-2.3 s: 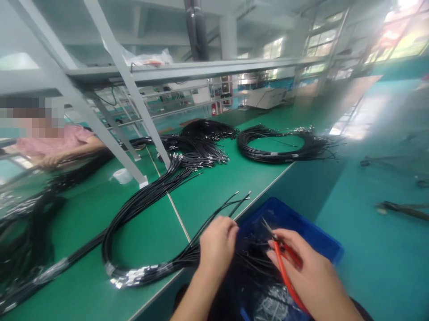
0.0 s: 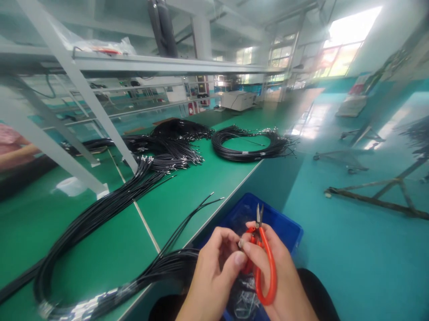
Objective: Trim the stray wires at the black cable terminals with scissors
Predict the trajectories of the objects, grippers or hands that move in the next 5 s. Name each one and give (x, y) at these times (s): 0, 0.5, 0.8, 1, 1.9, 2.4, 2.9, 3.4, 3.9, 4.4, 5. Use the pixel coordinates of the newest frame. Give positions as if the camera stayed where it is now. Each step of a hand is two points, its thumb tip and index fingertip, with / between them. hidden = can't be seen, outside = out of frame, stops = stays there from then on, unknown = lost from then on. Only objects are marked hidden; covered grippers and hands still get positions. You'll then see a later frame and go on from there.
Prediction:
red-handled scissors: (261, 250) (260, 254) (259, 251) (258, 250) (262, 250) (245, 259) (246, 274) (249, 270) (255, 271) (251, 271) (252, 278)
black cable with terminal: (239, 244) (233, 248) (230, 244) (235, 239) (232, 244) (232, 244) (222, 237) (230, 238) (228, 235) (230, 237) (232, 233)
left hand: (246, 251)/(243, 249) (235, 243)/(236, 249) (228, 241)/(226, 246) (223, 246)/(234, 240) (233, 249)/(232, 257) (234, 249)/(236, 253) (222, 241)/(227, 241) (229, 243)/(236, 245) (228, 239)/(231, 238) (228, 242)/(234, 243) (230, 236)/(235, 239)
right hand: (242, 237)/(250, 226) (242, 242)/(248, 230) (244, 239)/(246, 228) (243, 234)/(244, 226) (243, 236)/(251, 221) (241, 245)/(243, 233) (225, 285)/(229, 274) (229, 272)/(233, 263) (236, 280)/(240, 270) (231, 273)/(234, 267) (241, 287)/(243, 276)

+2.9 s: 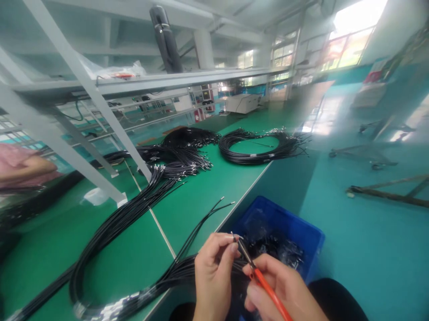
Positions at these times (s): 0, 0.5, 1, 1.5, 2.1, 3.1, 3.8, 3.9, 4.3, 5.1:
red-handled scissors: (261, 279) (265, 275) (271, 276) (267, 276) (268, 283) (277, 256) (274, 268) (274, 267) (284, 266) (306, 251)
black cable with terminal: (235, 241) (243, 242) (241, 239) (243, 241) (245, 237) (250, 244) (241, 243) (241, 242) (258, 254) hidden
black cable with terminal: (202, 223) (202, 223) (202, 223) (202, 223) (202, 223) (202, 223) (202, 223) (202, 223) (202, 223) (255, 245)
left hand: (236, 245)/(240, 245) (243, 247)/(250, 249) (241, 243)/(245, 242) (242, 246)/(247, 247) (243, 240)/(249, 243) (248, 248)/(249, 256) (243, 246)/(241, 251) (243, 245)/(241, 252) (253, 254)/(257, 255) (250, 250)/(259, 241)
right hand: (242, 289)/(245, 278) (244, 277)/(248, 268) (252, 285)/(256, 275) (247, 277)/(250, 272) (258, 292)/(259, 281) (254, 247)/(264, 229) (261, 276)/(254, 267) (259, 269)/(253, 267) (267, 280)/(265, 263) (281, 234)/(283, 225)

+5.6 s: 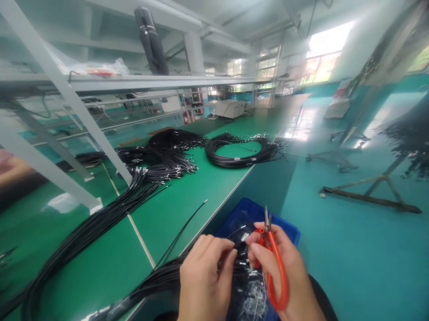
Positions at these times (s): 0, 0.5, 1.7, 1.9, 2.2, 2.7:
red-handled scissors: (272, 253) (268, 251) (249, 253) (249, 251) (249, 250) (244, 263)
black cable with terminal: (236, 247) (240, 253) (226, 246) (228, 246) (227, 251) (226, 250)
left hand: (231, 250)/(236, 252) (238, 258)/(242, 264) (216, 247)/(227, 246) (226, 255)/(231, 254) (229, 258)/(229, 264) (229, 255)/(226, 263)
right hand: (253, 239)/(259, 226) (248, 238)/(255, 229) (236, 239)/(238, 231) (234, 239)/(237, 231) (229, 238)/(237, 227) (231, 247)/(237, 230)

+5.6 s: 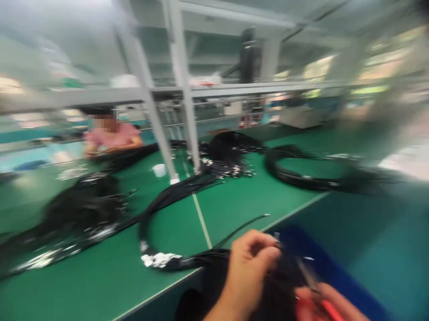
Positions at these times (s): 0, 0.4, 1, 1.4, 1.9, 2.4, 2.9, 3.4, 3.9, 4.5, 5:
red-handled scissors: hidden hidden (318, 304) (336, 309) (328, 302) (335, 309) (342, 293) (338, 295) (356, 302) (347, 303) outside
black cable with terminal: (277, 243) (286, 250) (296, 255) (293, 252) (294, 254) (297, 255) (307, 274) (303, 272) (314, 282) (308, 278) (297, 265)
left hand: (285, 254)/(284, 252) (290, 256)/(286, 257) (296, 261)/(295, 262) (294, 257)/(291, 257) (295, 259)/(296, 264) (294, 258)/(297, 262) (300, 277)/(304, 285) (299, 276)/(300, 284) (302, 286)/(308, 290) (304, 283)/(305, 292) (299, 271)/(293, 275)

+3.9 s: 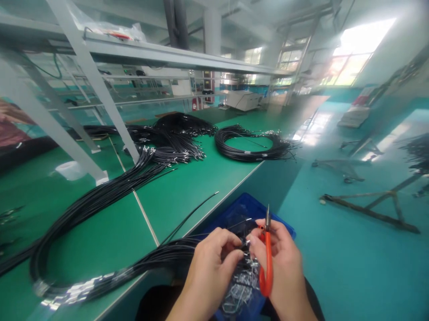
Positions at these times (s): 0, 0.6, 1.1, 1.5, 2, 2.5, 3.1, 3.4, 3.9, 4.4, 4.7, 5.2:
red-handled scissors: (268, 250) (263, 254) (263, 269) (261, 267) (259, 264) (254, 278) (250, 244) (246, 241) (245, 244) (248, 246) (244, 265) (250, 262)
black cable with terminal: (243, 247) (239, 246) (230, 238) (230, 242) (230, 240) (231, 238) (231, 246) (227, 242) (223, 241) (229, 238) (225, 236) (220, 235)
left hand: (236, 253)/(240, 255) (237, 251)/(237, 259) (232, 244)/(227, 249) (232, 244)/(229, 250) (230, 241)/(231, 249) (229, 241)/(230, 247) (231, 247)/(229, 255) (229, 244)/(228, 255) (225, 241)/(224, 254) (230, 243)/(234, 248) (224, 237)/(225, 247) (220, 236)/(219, 246)
right hand: (249, 232)/(259, 223) (243, 239)/(251, 227) (252, 277)/(242, 263) unknown

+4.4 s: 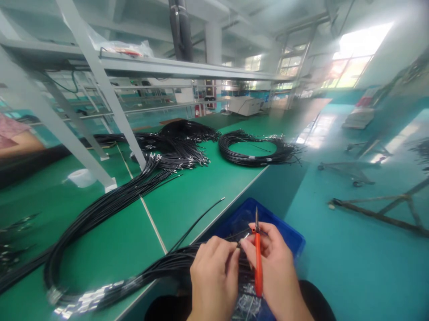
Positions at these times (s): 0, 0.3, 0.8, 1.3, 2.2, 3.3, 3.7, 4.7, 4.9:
red-handled scissors: (258, 253) (255, 274) (261, 270) (261, 267) (303, 247) (283, 254) (274, 253) (266, 254) (265, 252)
black cable with terminal: (238, 245) (234, 243) (229, 242) (230, 244) (237, 235) hidden hidden hidden hidden
black cable with terminal: (194, 225) (194, 225) (194, 225) (194, 225) (197, 219) (251, 251) (250, 250) (239, 243) (242, 240)
left hand: (239, 251)/(244, 256) (233, 244)/(235, 254) (229, 243)/(229, 253) (231, 245)/(233, 254) (211, 212)/(212, 212) (251, 255)/(254, 264) (254, 254)/(256, 257) (237, 243)/(238, 244) (232, 246)/(243, 246)
right hand: (239, 240)/(250, 228) (239, 258)/(246, 240) (255, 283)/(243, 279) (253, 270)/(243, 276) (287, 233)/(282, 228) (264, 239)/(269, 227) (258, 239)/(263, 230) (251, 239)/(253, 229) (251, 238)/(253, 228)

